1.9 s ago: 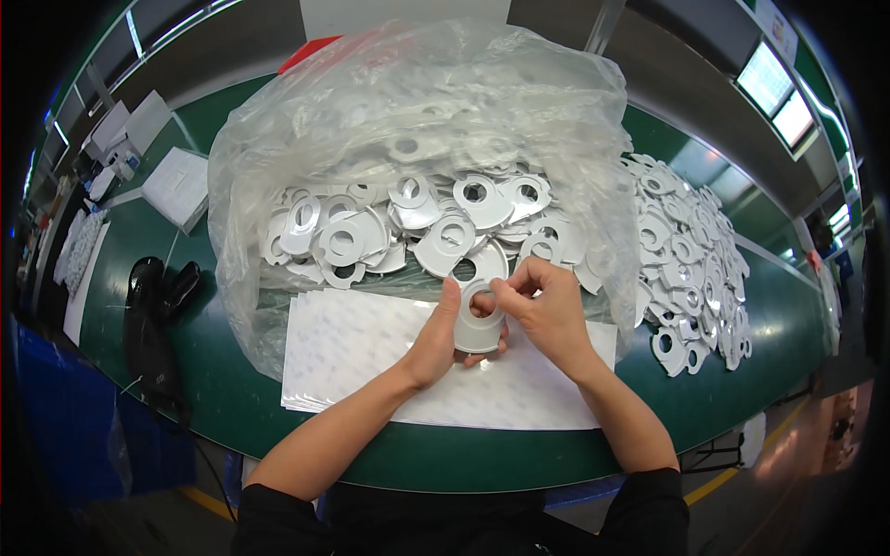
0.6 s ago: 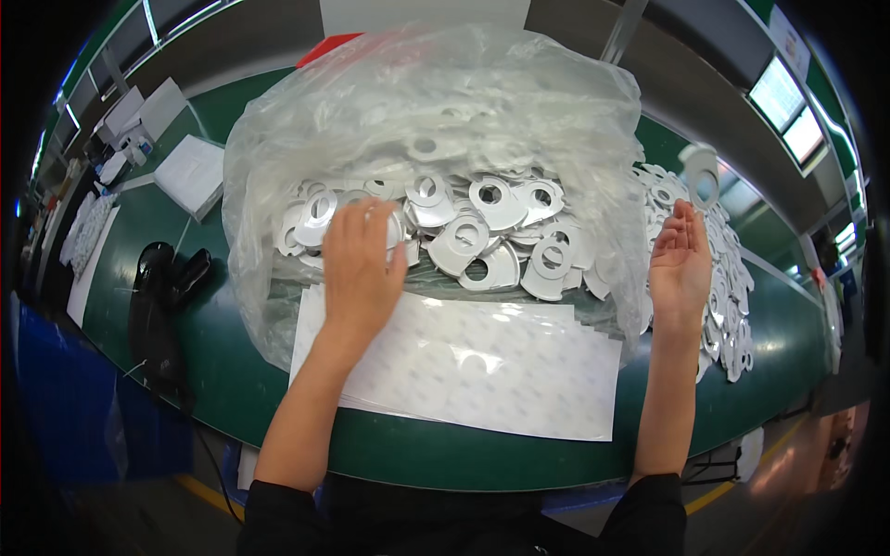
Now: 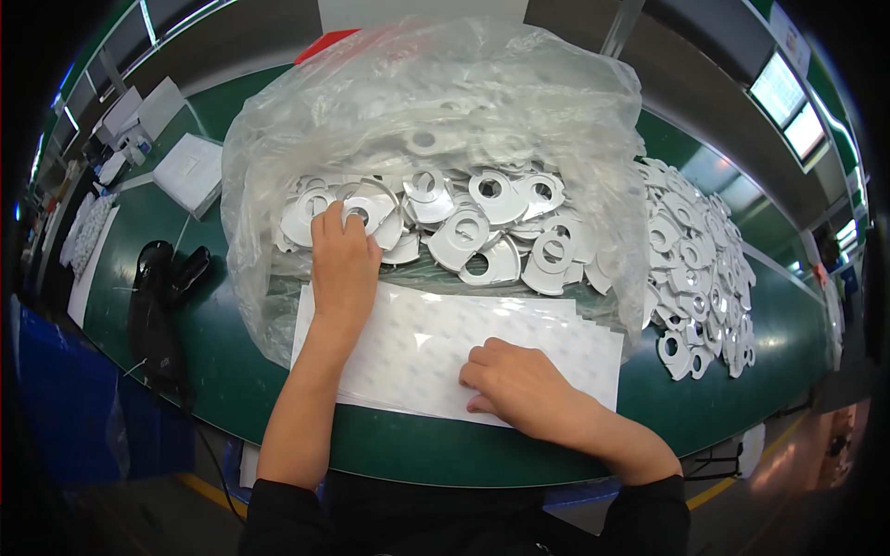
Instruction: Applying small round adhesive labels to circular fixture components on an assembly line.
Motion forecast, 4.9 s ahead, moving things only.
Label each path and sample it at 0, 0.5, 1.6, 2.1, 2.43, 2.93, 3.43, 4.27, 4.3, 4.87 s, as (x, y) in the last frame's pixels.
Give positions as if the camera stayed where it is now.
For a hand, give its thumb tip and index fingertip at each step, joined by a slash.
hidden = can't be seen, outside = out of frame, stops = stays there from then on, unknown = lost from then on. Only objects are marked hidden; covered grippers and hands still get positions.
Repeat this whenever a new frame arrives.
white plastic plate with round hole: (362, 215) (464, 296) (480, 300) (479, 301) (479, 302) (478, 300) (475, 298) (490, 311) stops
thin adhesive ring label: hidden hidden (484, 282) (482, 283) (481, 284) (481, 283) (478, 282) (493, 297) stops
left hand: (369, 240)/(362, 225) (411, 242)/(483, 266) (447, 261)/(502, 287) (447, 261)/(502, 288) (447, 262)/(499, 288) (444, 261)/(499, 291) (435, 260)/(493, 284) (455, 269)/(515, 302) (457, 269)/(517, 304) (451, 266)/(509, 300)
right hand: (476, 405)/(474, 385) (479, 402)/(477, 378) (508, 284)/(509, 285) (504, 284)/(508, 292) (503, 286)/(508, 292) (501, 285)/(508, 293) (501, 286)/(504, 274) (505, 281)/(516, 291) (504, 281)/(517, 293) (490, 302)/(531, 297)

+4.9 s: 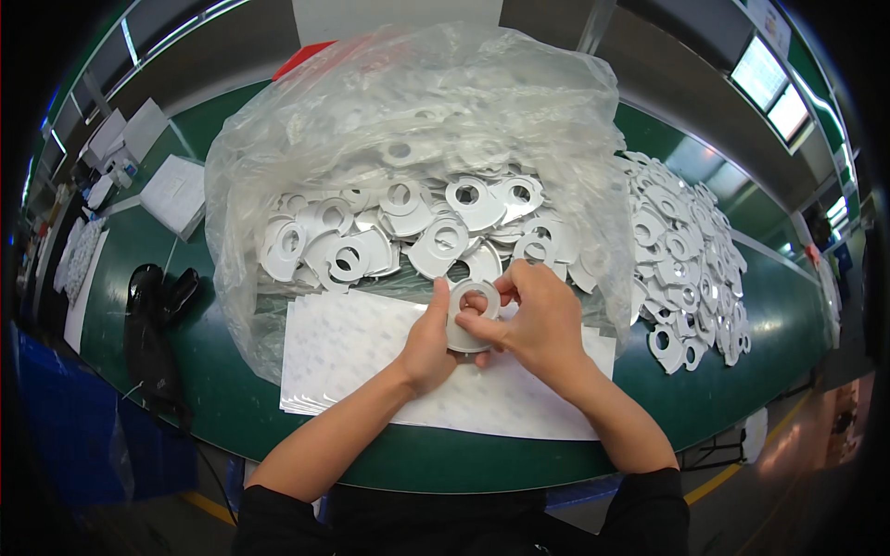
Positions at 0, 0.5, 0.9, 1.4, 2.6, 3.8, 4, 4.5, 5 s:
white plastic plate with round hole: (357, 253) (357, 253) (357, 253) (357, 253) (376, 245) (458, 298) stops
thin adhesive ring label: hidden hidden hidden hidden hidden (463, 307) (459, 286) stops
left hand: (432, 275)/(492, 306) (430, 275)/(485, 309) (429, 275)/(482, 307) (427, 273)/(480, 304) (383, 263)/(373, 257) (420, 263)/(475, 286) (421, 263)/(477, 292) stops
right hand: (473, 309)/(514, 301) (497, 293)/(503, 292) (480, 316)/(498, 298) (488, 288)/(490, 290) (478, 351)/(481, 323) (497, 323)/(504, 323) (483, 281)/(486, 285) stops

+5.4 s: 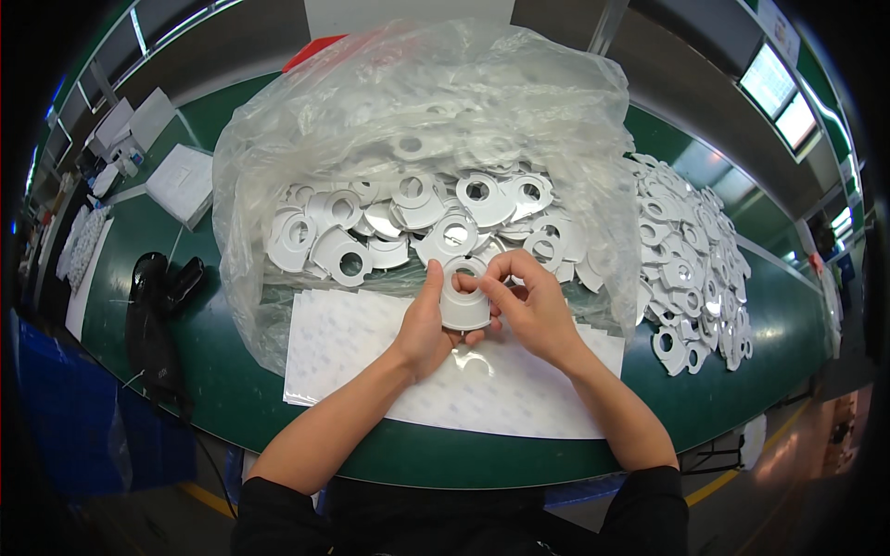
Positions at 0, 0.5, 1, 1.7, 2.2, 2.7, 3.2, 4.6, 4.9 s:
white plastic plate with round hole: (464, 296) (464, 295) (479, 311) (473, 314) (718, 177) hidden hidden hidden hidden
white plastic plate with round hole: (341, 256) (341, 256) (341, 256) (341, 256) (365, 253) (393, 249) (445, 250) (470, 299) (464, 300)
thin adhesive ring label: (466, 279) (466, 280) (482, 297) (477, 300) hidden hidden hidden hidden hidden
left hand: (427, 258)/(486, 292) (425, 258)/(487, 288) (445, 272)/(503, 314) (433, 257)/(491, 313) (377, 256)/(383, 235) (394, 241)/(397, 212) (446, 274)/(475, 268) (439, 268)/(488, 279) (426, 262)/(485, 282)
right hand: (482, 284)/(490, 288) (491, 283)/(488, 273) (489, 285)/(512, 299) (501, 289)/(516, 293) (689, 201)/(672, 190) (455, 391)/(446, 352) (482, 397)/(471, 366) (496, 273)/(486, 283) (505, 265)/(499, 269)

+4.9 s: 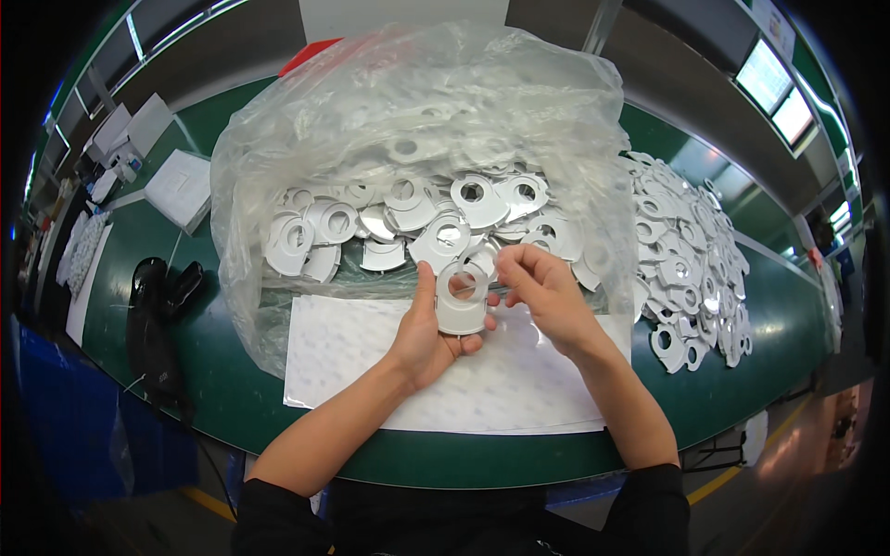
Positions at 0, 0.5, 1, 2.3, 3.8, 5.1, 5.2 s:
white plastic plate with round hole: (460, 300) (460, 302) hidden (460, 301) (473, 326) hidden hidden
white plastic plate with round hole: (288, 246) (288, 246) (288, 246) (288, 246) (288, 246) (420, 262) (460, 287)
thin adhesive ring label: (474, 272) (463, 286) (462, 287) (462, 286) (479, 312) hidden hidden
right hand: (501, 265)/(495, 270) (483, 281)/(484, 286) (483, 281)/(485, 286) (491, 284)/(488, 264) (496, 289)/(512, 297) (463, 417)/(455, 395) (463, 418)/(457, 399)

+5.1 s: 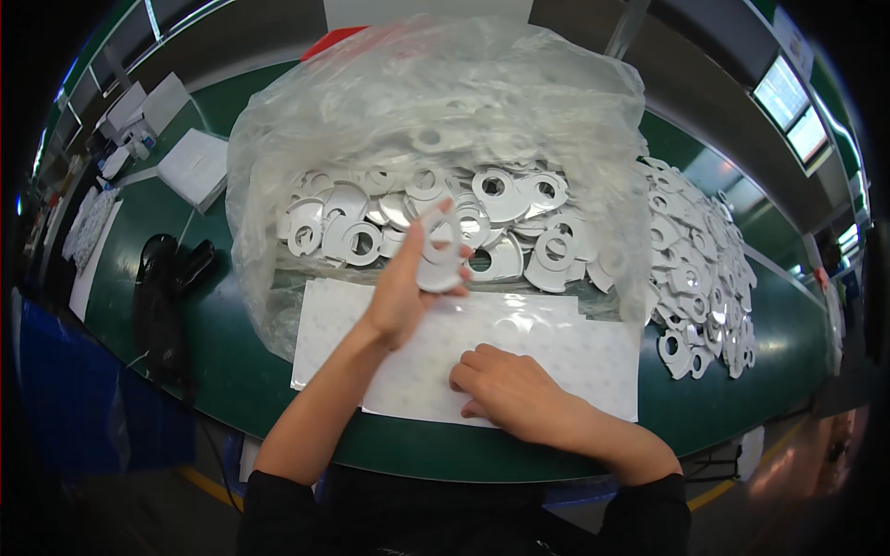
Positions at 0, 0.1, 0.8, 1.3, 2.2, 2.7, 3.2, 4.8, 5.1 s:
white plastic plate with round hole: (439, 252) (478, 280) (488, 291) (481, 296) (478, 296) (478, 297) (478, 295) (490, 307) (493, 313)
thin adhesive ring label: hidden hidden hidden (483, 281) (481, 281) (480, 280) (479, 280) (492, 293) (499, 296)
left hand: (419, 223)/(446, 205) (456, 252)/(491, 246) (483, 271)/(496, 274) (448, 255)/(504, 278) (440, 252)/(498, 281) (441, 252)/(498, 283) (441, 252)/(499, 282) (450, 260)/(514, 297) (459, 262)/(519, 303)
right hand: (471, 410)/(465, 388) (471, 411)/(467, 391) (541, 395)/(552, 383) (507, 274)/(506, 278) (502, 275)/(502, 281) (500, 276)/(500, 282) (499, 276)/(500, 282) (509, 279)/(511, 285) (492, 292)/(525, 292)

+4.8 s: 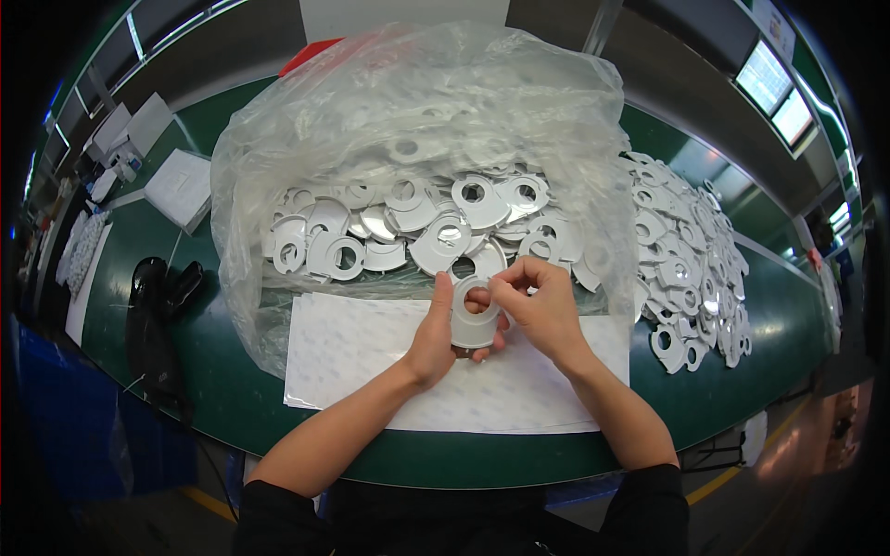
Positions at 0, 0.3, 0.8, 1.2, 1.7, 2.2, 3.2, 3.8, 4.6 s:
white plastic plate with round hole: (337, 257) (337, 257) (337, 257) (337, 257) (360, 253) (385, 248) (440, 284) (443, 289) (449, 295)
thin adhesive ring label: hidden hidden hidden hidden hidden hidden (452, 442) (463, 405) (462, 277)
left hand: (432, 269)/(499, 303) (441, 271)/(505, 308) (435, 263)/(492, 309) (451, 266)/(508, 296) (367, 270)/(360, 226) (411, 262)/(382, 251) (401, 249)/(462, 260) (397, 248)/(462, 269) (415, 255)/(473, 279)
right hand: (493, 285)/(495, 290) (477, 298)/(510, 297) (498, 300)/(504, 292) (511, 267)/(521, 277) (653, 201)/(648, 191) (469, 352)/(465, 322) (479, 426)/(481, 416) (486, 392)/(493, 386) (495, 268)/(491, 275)

